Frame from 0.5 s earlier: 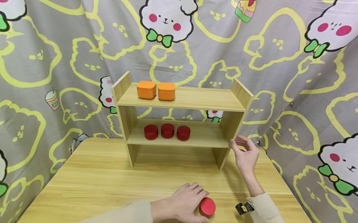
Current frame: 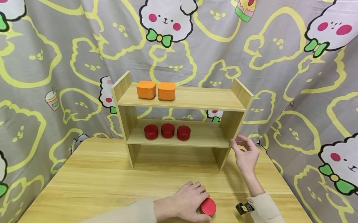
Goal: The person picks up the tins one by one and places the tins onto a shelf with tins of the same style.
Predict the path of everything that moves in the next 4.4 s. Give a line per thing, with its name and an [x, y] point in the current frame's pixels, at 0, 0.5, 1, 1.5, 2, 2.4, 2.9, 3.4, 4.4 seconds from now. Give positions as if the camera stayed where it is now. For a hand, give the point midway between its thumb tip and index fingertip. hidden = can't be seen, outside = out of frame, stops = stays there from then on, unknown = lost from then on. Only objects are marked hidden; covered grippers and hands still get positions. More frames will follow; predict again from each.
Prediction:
round red tin: [208, 208] [207, 208] [207, 208] [207, 203] [206, 194] [205, 188] [205, 179] [203, 163] [200, 138]
left hand: [209, 211] [209, 212] [209, 212] [208, 206] [207, 198] [206, 191] [206, 181] [204, 165] [201, 141]

